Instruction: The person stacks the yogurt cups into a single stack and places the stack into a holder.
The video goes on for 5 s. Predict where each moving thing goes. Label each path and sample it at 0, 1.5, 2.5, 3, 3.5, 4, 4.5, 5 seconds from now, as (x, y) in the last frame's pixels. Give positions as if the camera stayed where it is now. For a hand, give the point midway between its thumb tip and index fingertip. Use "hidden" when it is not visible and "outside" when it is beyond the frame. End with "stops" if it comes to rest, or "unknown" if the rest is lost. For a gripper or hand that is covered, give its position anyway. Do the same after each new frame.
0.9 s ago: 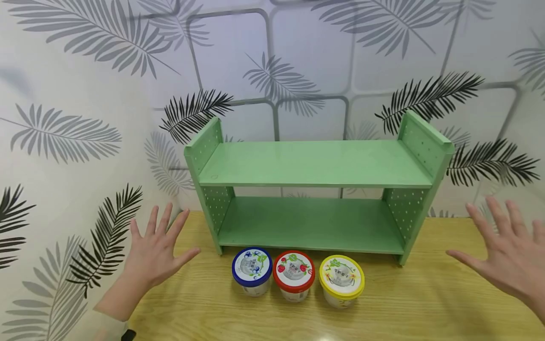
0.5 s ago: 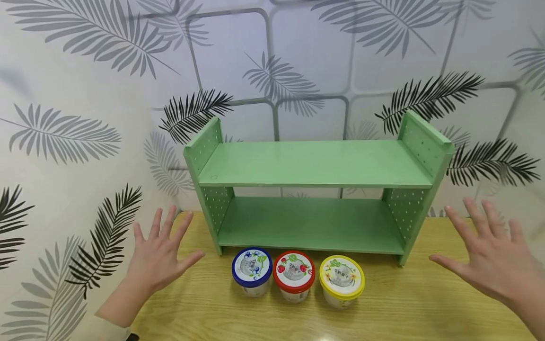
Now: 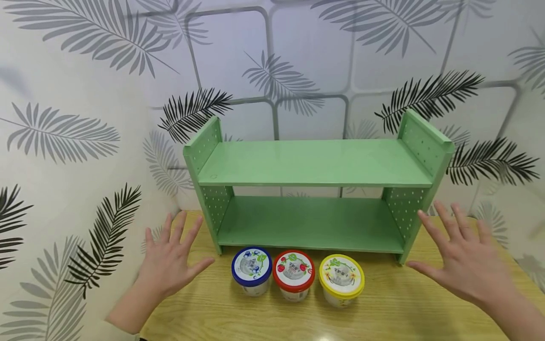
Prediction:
yogurt cup with blue lid: (252, 271) (252, 271) (252, 271) (252, 270) (251, 269) (245, 263) (243, 239) (271, 228)
left hand: (214, 233) (235, 249) (251, 253) (253, 257) (253, 258) (247, 251) (244, 230) (269, 219)
right hand: (404, 233) (350, 260) (349, 276) stops

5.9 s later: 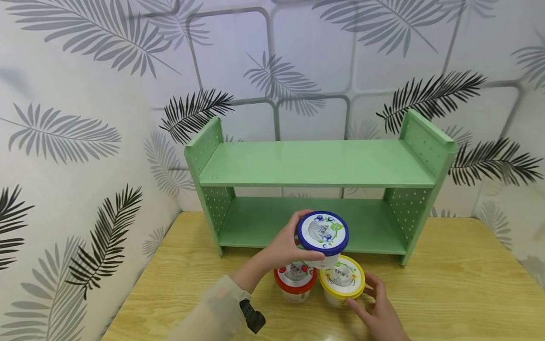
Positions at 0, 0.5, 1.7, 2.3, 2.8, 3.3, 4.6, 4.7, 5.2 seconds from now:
yogurt cup with blue lid: (323, 239) (343, 253) (345, 261) stops
yogurt cup with red lid: (295, 279) (295, 279) (295, 279) (295, 279) (295, 279) (295, 279) (294, 276) (292, 275) (283, 263)
yogurt cup with yellow lid: (342, 281) (342, 293) (340, 297) stops
left hand: (316, 226) (333, 238) (327, 241) (303, 248) (284, 254) (282, 259) (290, 263) (289, 263) (280, 250)

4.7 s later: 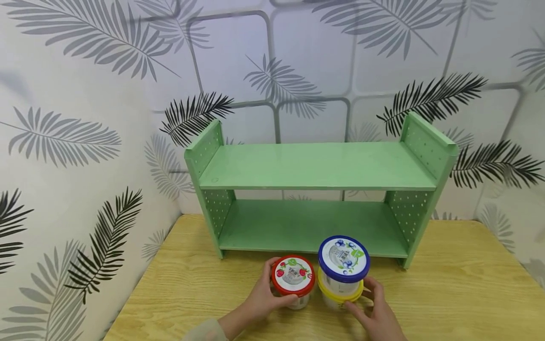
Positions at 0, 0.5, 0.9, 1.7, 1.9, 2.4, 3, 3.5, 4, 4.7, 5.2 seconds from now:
yogurt cup with red lid: (293, 279) (284, 267) (276, 248) (297, 224) (305, 222) (329, 225) (342, 233) (345, 237) stops
left hand: (290, 266) (280, 253) (273, 236) (292, 213) (299, 211) (320, 213) (331, 220) (334, 222) (314, 211) (235, 160) (199, 150)

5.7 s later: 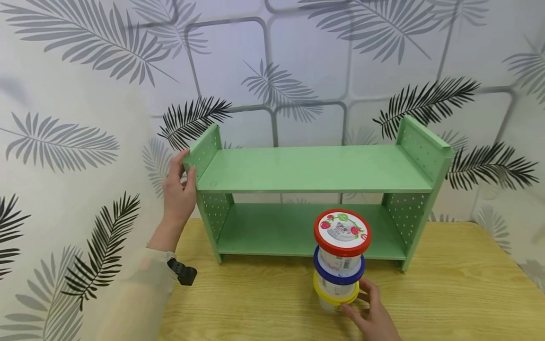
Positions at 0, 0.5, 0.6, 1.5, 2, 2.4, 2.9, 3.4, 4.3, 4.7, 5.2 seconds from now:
yogurt cup with blue lid: (339, 278) (339, 278) (339, 278) (337, 277) (340, 274) (346, 267) (349, 244) (349, 220) (343, 172) (344, 150) (342, 138)
yogurt cup with red lid: (342, 240) (342, 240) (342, 240) (341, 239) (344, 236) (348, 227) (351, 200) (355, 171) (347, 117) (350, 91) (344, 81)
yogurt cup with yellow lid: (336, 302) (335, 302) (336, 302) (334, 299) (337, 297) (343, 291) (346, 271) (346, 250) (341, 213) (340, 194) (338, 183)
right hand: (344, 279) (342, 278) (341, 278) (334, 274) (336, 272) (342, 265) (346, 248) (346, 226) (342, 192) (341, 174) (339, 164)

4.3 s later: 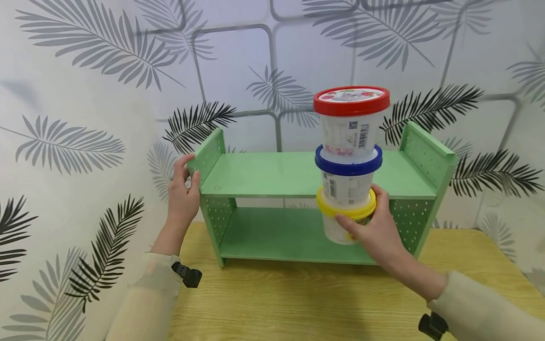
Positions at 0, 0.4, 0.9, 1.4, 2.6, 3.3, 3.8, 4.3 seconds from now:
yogurt cup with blue lid: (348, 177) (349, 155) (346, 143) (344, 138) (333, 125) stops
yogurt cup with red lid: (351, 122) (354, 97) (349, 87) (347, 84) (334, 77) stops
yogurt cup with yellow lid: (345, 218) (344, 199) (342, 188) (339, 181) (330, 163) stops
right hand: (345, 196) (345, 179) (343, 169) (340, 165) (331, 149) (339, 151) (358, 170) (383, 194)

